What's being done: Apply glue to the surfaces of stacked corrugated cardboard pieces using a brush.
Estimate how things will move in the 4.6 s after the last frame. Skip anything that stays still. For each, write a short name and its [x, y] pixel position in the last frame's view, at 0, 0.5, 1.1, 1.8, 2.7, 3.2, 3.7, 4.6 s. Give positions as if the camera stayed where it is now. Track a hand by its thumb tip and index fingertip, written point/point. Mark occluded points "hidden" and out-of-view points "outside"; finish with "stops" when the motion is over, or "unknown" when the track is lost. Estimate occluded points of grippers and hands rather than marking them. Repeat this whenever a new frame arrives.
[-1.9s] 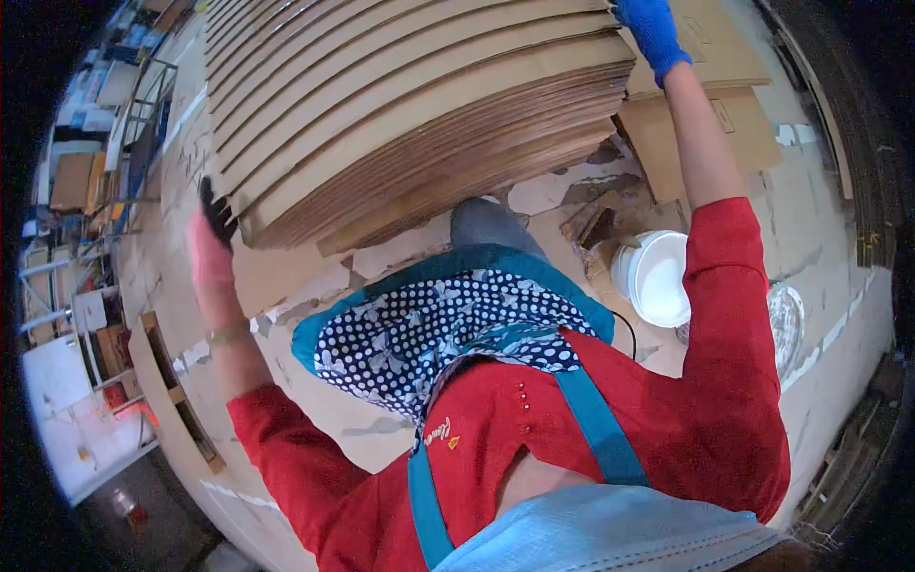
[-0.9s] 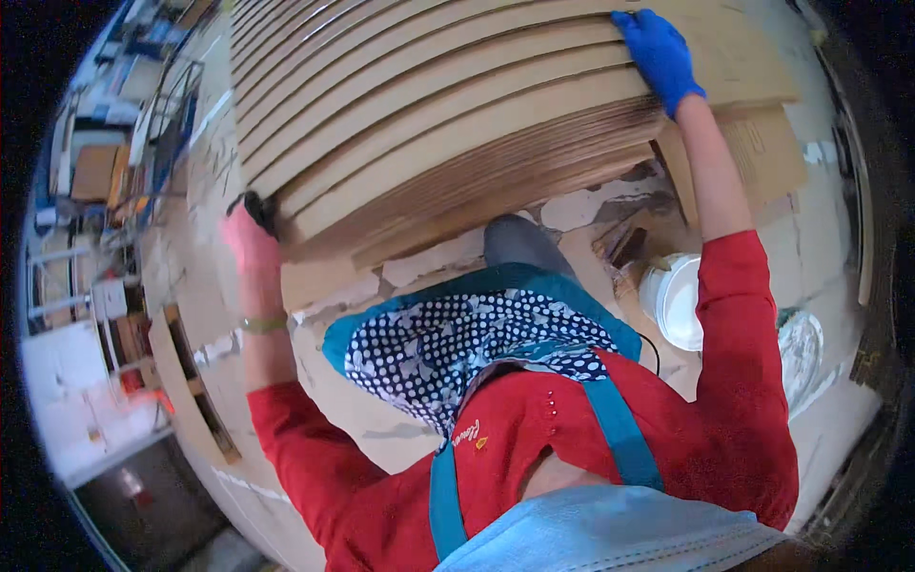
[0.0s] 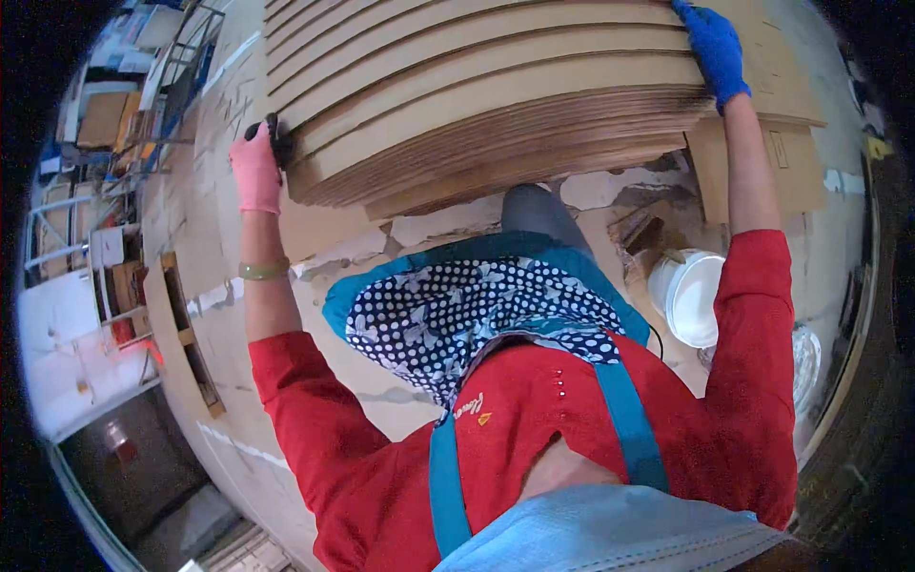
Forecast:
wide wooden-handled glue brush: [642, 236] [642, 236] [642, 236] [651, 241] [696, 293] [736, 334] [753, 347] [708, 305]
left hand: [266, 118]/[268, 125] [279, 49]/[279, 63] [260, 58]/[254, 77] [266, 62]/[256, 79] [259, 49]/[250, 69] [267, 46]/[252, 69] [266, 47]/[255, 73] [261, 52]/[261, 68]
right hand: [681, 6]/[685, 15] [730, 31]/[723, 33] [619, 284]/[627, 263] [666, 241]/[663, 236] [699, 293]/[697, 290] [743, 339]/[744, 330] [765, 361]/[760, 340] [686, 317]/[696, 305]

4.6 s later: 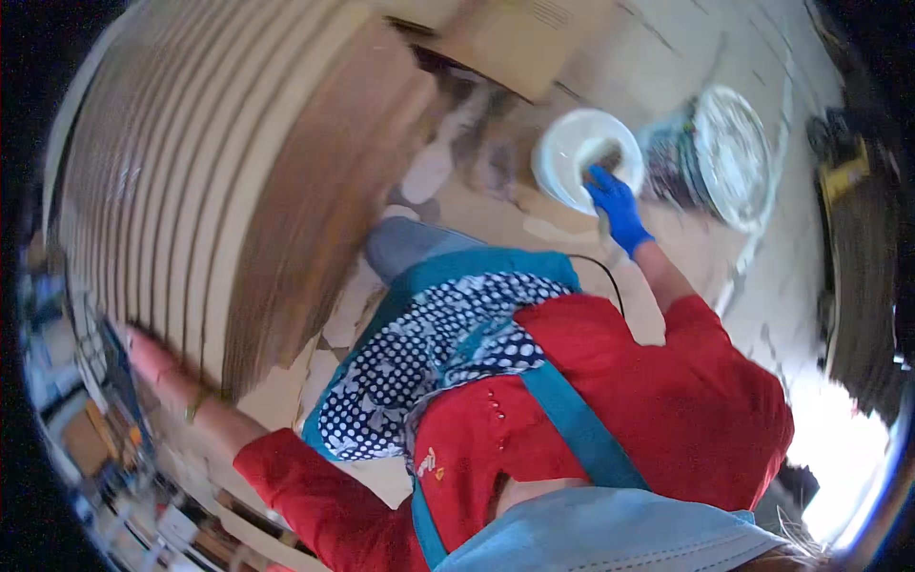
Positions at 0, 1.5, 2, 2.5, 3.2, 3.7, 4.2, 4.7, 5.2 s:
wide wooden-handled glue brush: [602, 163] [164, 171] [189, 203] [176, 240] [155, 265] [186, 285] [196, 250] [217, 146] [145, 95]
left hand: [129, 326]/[141, 332] [135, 312]/[147, 330] stops
right hand: [594, 191]/[593, 174] [118, 175]/[134, 166] [144, 217]/[147, 212] [133, 251]/[140, 243] [137, 290]/[141, 271] [164, 313]/[163, 288] [152, 258]/[156, 250] [150, 150]/[154, 145] [111, 78]/[120, 76]

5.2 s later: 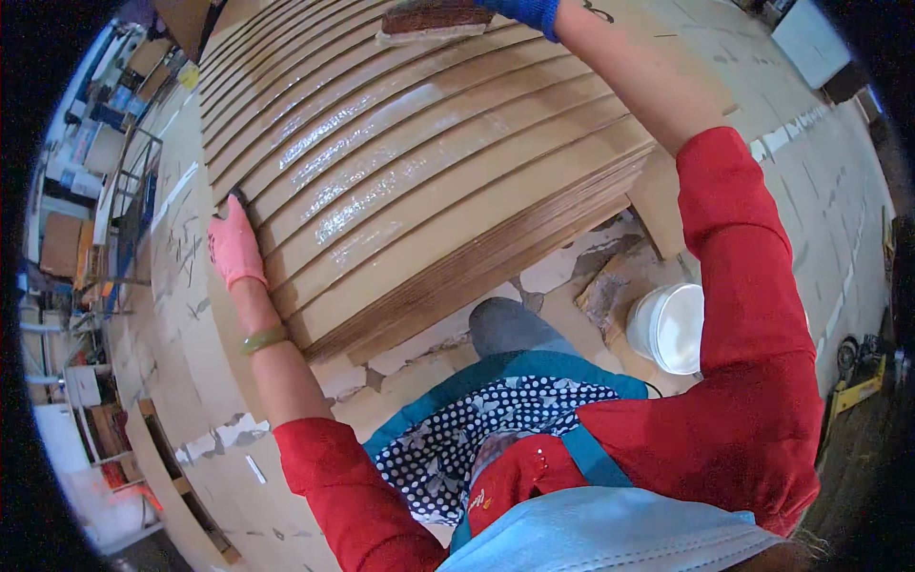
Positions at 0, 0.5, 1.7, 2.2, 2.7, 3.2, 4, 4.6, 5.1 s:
wide wooden-handled glue brush: [436, 16] [517, 100] [455, 81] [410, 49] [314, 71] [324, 136] [362, 282] [312, 255] [405, 81]
left hand: [232, 193]/[214, 215] [231, 197]/[215, 219] [232, 197]/[217, 219] [234, 191]/[219, 215] [240, 182]/[229, 211] [239, 182]/[232, 211] [237, 184]/[240, 203] [236, 179]/[236, 198] [241, 178]/[226, 200]
right hand: outside [495, 48]/[498, 62] [429, 52]/[437, 54] [382, 10]/[398, 16] [285, 41]/[306, 41] [253, 89]/[277, 84] [319, 239]/[339, 224] [328, 265]/[342, 257] [406, 26]/[423, 36]

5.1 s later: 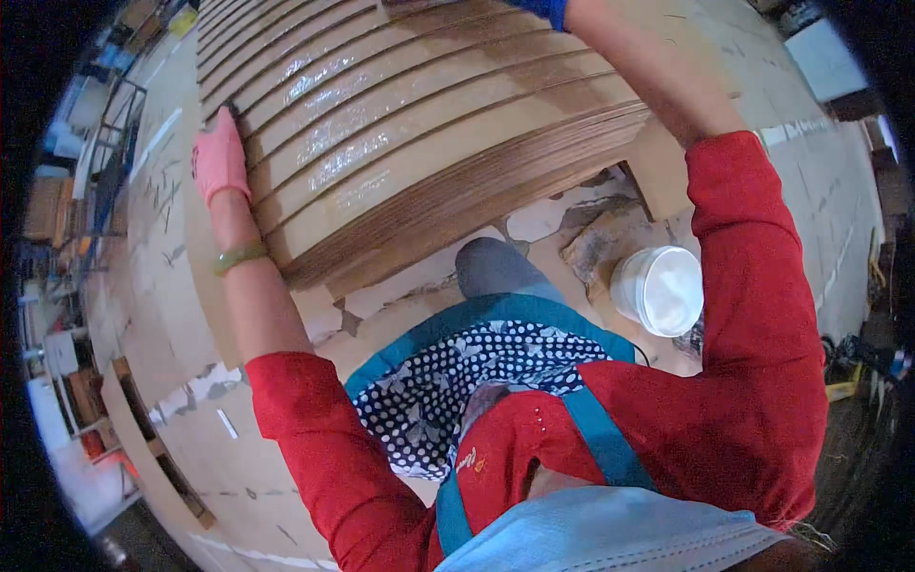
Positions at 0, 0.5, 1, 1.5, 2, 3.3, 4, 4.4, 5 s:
wide wooden-handled glue brush: [417, 4] outside [447, 47] outside [495, 40] [455, 18] outside [482, 6] [545, 89]
left hand: [227, 108]/[208, 134] [216, 122]/[192, 144] [430, 73]/[382, 17] outside outside/[474, 0] outside outside outside [534, 57]/[522, 52]
right hand: outside outside [485, 16]/[464, 21] outside outside/[570, 0] outside outside outside outside

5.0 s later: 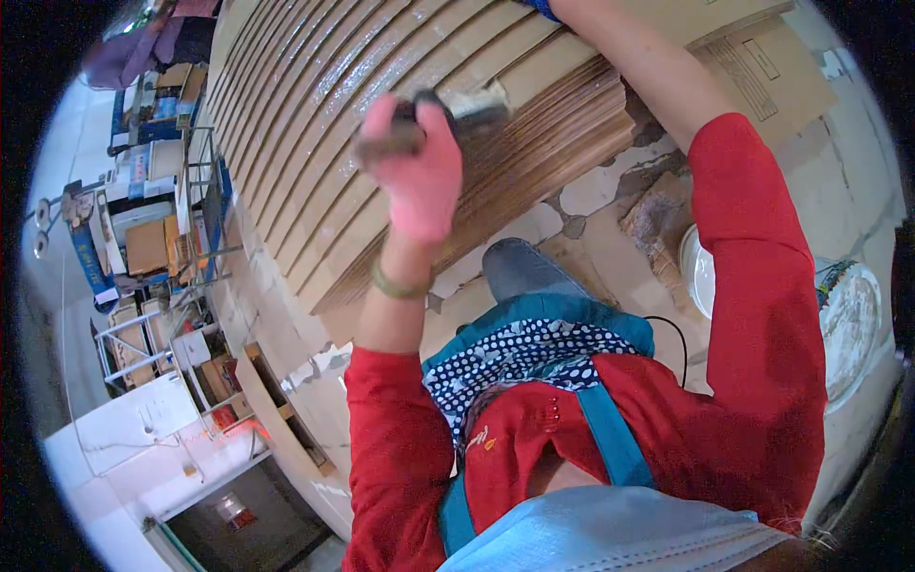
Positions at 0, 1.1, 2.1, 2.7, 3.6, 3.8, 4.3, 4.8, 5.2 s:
wide wooden-handled glue brush: [436, 123] [405, 141] [416, 133] [413, 103] [251, 132] [275, 156] [352, 231] [404, 270] [263, 225]
left hand: [408, 100]/[394, 103] [380, 94]/[377, 113] [404, 113]/[370, 104] [291, 196]/[264, 198] [275, 228]/[279, 239] [274, 219]/[278, 229] [273, 220]/[277, 234] [275, 216]/[280, 228] [276, 210]/[281, 221]
right hand: outside outside outside [363, 88]/[379, 72] [261, 135]/[282, 114] [241, 90]/[263, 72] [345, 229]/[340, 225] [416, 278]/[397, 272] [265, 227]/[274, 214]

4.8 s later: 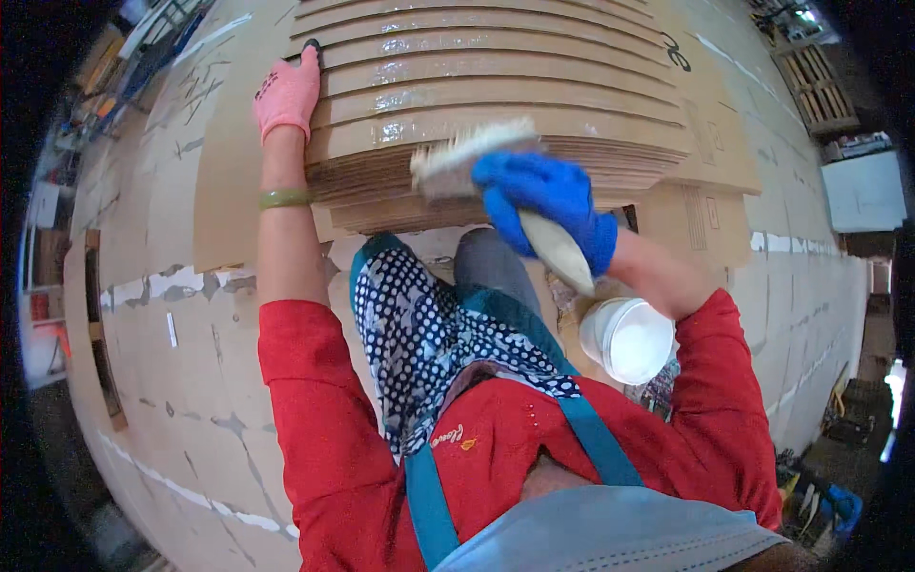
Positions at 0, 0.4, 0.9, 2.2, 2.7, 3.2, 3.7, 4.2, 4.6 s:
wide wooden-handled glue brush: [497, 183] [419, 17] outside [407, 52] [401, 39] [427, 38] [598, 275] [568, 275] [580, 279]
left hand: [312, 49]/[282, 72] [326, 42]/[296, 64] [328, 44]/[301, 68] [325, 46]/[297, 66] [326, 42]/[298, 64] [329, 42]/[299, 61] [309, 50]/[278, 62] [262, 133]/[277, 143] [276, 149]/[273, 174]
right hand: [500, 198]/[489, 179] [429, 18]/[442, 22] outside [398, 54]/[406, 53] [409, 34]/[418, 31] [439, 32]/[445, 29] [596, 267]/[598, 266] [583, 269]/[580, 266] [569, 283]/[568, 280]

